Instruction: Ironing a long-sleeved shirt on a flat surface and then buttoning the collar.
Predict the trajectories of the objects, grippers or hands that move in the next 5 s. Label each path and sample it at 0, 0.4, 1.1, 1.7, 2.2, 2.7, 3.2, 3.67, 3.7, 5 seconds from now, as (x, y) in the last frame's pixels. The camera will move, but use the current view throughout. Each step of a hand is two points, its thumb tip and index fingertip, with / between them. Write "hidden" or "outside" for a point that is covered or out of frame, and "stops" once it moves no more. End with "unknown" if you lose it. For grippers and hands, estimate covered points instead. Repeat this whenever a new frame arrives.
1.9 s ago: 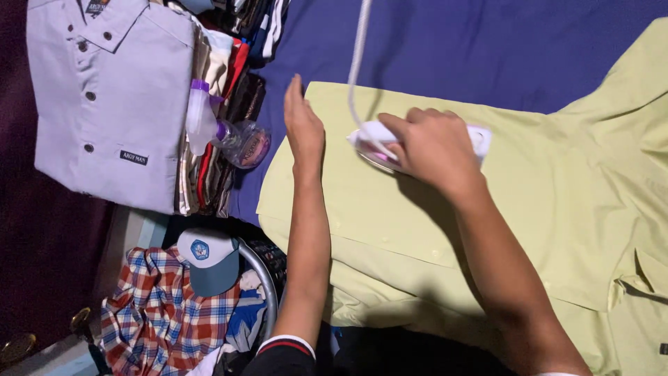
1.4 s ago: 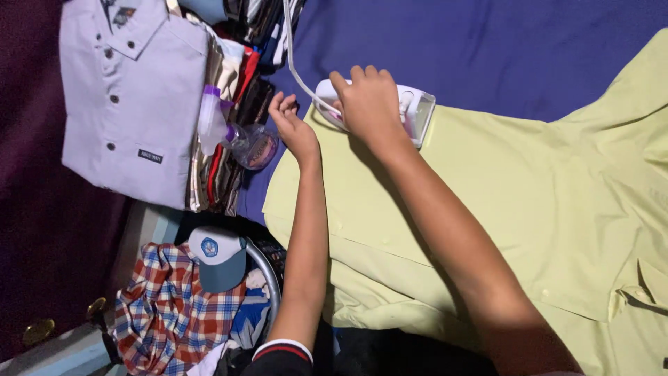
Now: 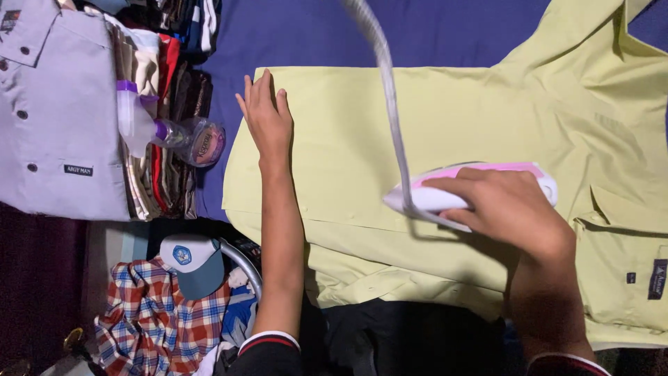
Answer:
white and pink electric iron: (475, 195) (497, 203) (465, 199) (401, 192) (367, 190) (352, 192) (367, 196) (544, 188) (550, 185) (491, 173)
left hand: (281, 92)/(268, 73) (279, 90)/(265, 73) (279, 89)/(265, 71) (273, 89)/(263, 72) (253, 92)/(249, 75) (235, 94)/(240, 74) (252, 102)/(258, 92) (294, 119)/(296, 110) (298, 118)/(300, 107) (312, 97)/(306, 79)
right hand: (437, 221)/(423, 183) (472, 210)/(459, 179) (434, 221)/(416, 191) (368, 214)/(355, 188) (335, 213)/(323, 187) (318, 212)/(309, 187) (333, 213)/(327, 186) (514, 178)/(518, 145) (522, 169)/(529, 137) (459, 178)/(444, 146)

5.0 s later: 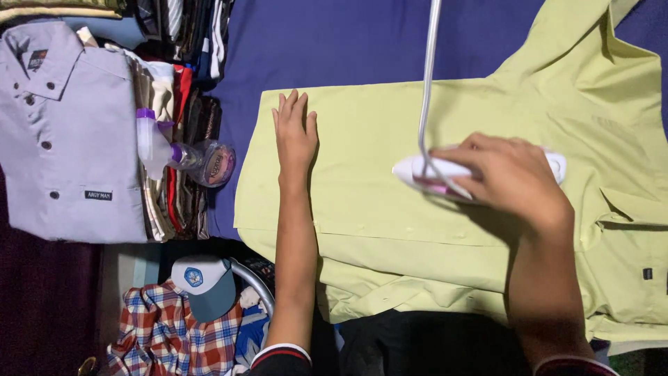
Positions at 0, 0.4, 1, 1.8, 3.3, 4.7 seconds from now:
white and pink electric iron: (480, 173) (493, 168) (471, 122) (414, 132) (335, 110) (528, 128)
left hand: (310, 112)/(303, 95) (320, 112)/(315, 92) (268, 108)/(256, 105) (264, 98)/(258, 101) (262, 96)/(257, 89) (259, 88)/(260, 85)
right hand: (450, 179)/(434, 150) (462, 173)/(451, 148) (433, 117)/(433, 88) (386, 149)/(369, 131) (295, 114)/(293, 85) (493, 108)/(515, 81)

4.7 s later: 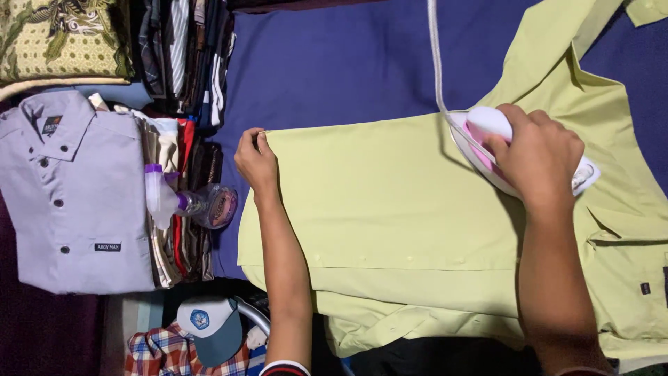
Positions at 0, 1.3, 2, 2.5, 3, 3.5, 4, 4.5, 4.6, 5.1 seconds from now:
white and pink electric iron: (520, 157) (447, 137) (398, 148) (374, 142) (360, 132) (355, 128) (340, 138) (321, 125) stops
left hand: (259, 134)/(259, 131) (260, 134)/(258, 130) (263, 136)/(260, 133) (261, 136)/(259, 133) (260, 136)/(258, 132) (259, 136)/(257, 132) (258, 138)/(256, 134) (259, 140)/(257, 136) (259, 139)/(257, 135) (248, 142)/(246, 137)
right hand: (484, 140)/(501, 114) (407, 145)/(408, 119) (361, 144)/(368, 122) (337, 143)/(345, 120) (324, 144)/(325, 117) (317, 135)/(323, 110) (305, 154)/(306, 127) (287, 140)/(291, 114) stops

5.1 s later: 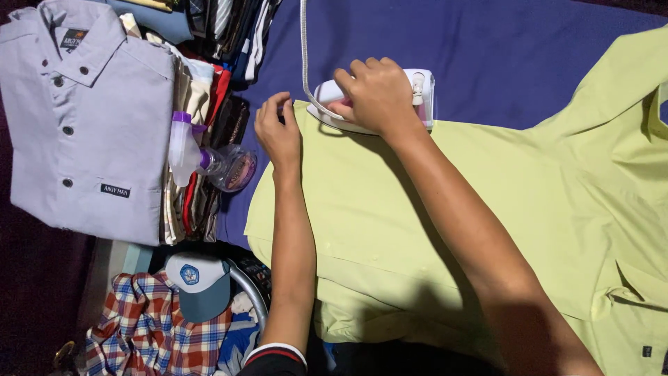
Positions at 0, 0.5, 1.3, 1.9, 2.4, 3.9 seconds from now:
white and pink electric iron: (375, 102) (374, 100) (474, 83) (493, 149) (487, 143) (401, 142)
left hand: (287, 101)/(286, 96) (300, 102)/(300, 96) (341, 115)/(313, 91) (340, 116)/(313, 89) (343, 113)/(318, 86) (292, 224)/(272, 207)
right hand: (331, 107)/(347, 81) (328, 104)/(347, 80) (424, 69)/(451, 43) (450, 139)/(473, 112) (440, 128)/(471, 111) (352, 132)/(377, 112)

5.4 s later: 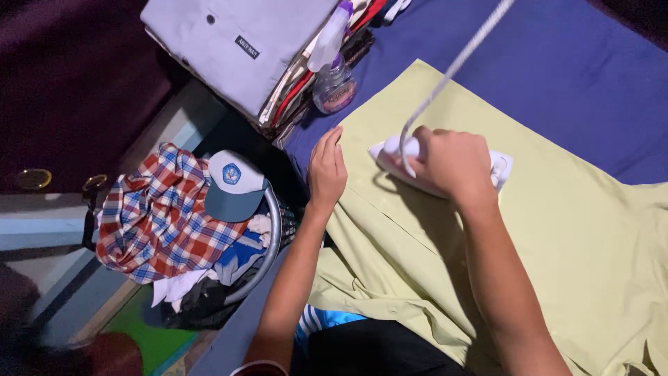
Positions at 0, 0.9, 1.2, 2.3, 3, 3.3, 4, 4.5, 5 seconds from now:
white and pink electric iron: (443, 167) (412, 156) (432, 182) (421, 159) (384, 138) (388, 133) (395, 145) (446, 144) (496, 174)
left hand: (337, 147)/(338, 129) (326, 147)/(331, 130) (332, 146)/(336, 133) (294, 158)/(291, 149) (360, 219)/(366, 218) (375, 222)/(379, 221) (377, 220)/(382, 223) (370, 215)/(378, 220) (383, 169)/(383, 138)
right hand: (409, 157)/(424, 140) (380, 145)/(393, 125) (401, 177)/(407, 155) (393, 166)/(381, 156) (353, 136)/(343, 127) (360, 136)/(346, 126) (362, 138)/(353, 130) (414, 156)/(403, 136) (465, 200)/(452, 172)

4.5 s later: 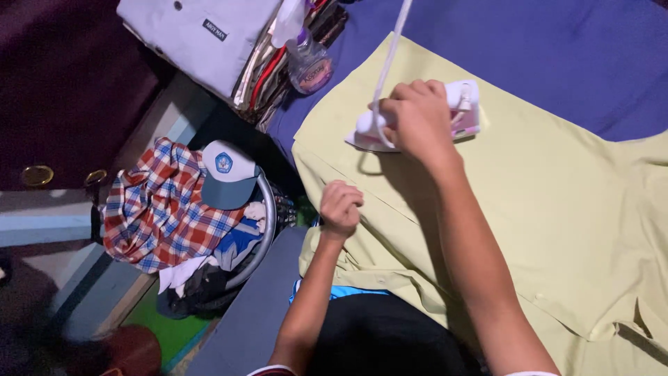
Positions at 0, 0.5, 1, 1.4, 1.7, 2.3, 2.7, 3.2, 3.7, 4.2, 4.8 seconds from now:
white and pink electric iron: (417, 118) (466, 144) (432, 167) (467, 166) (526, 175) (480, 191) (492, 165) (436, 134) (432, 86) (477, 72) (507, 92)
left hand: (351, 195)/(358, 199) (361, 149)/(358, 118) (367, 159)/(356, 119) (368, 159)/(356, 119) (366, 156)/(355, 118) (355, 147)/(344, 114) (342, 140)/(327, 109) (333, 142)/(319, 106) (340, 142)/(327, 112) (343, 135)/(328, 107) (337, 130)/(322, 103)
right hand: (387, 133)/(374, 113) (438, 173)/(424, 145) (407, 204)/(392, 179) (440, 200)/(424, 171) (492, 206)/(483, 174) (451, 237)/(436, 208) (447, 180)/(455, 156) (393, 156)/(394, 135) (385, 77)/(395, 58) (435, 42)/(454, 25) (469, 65)/(488, 51)

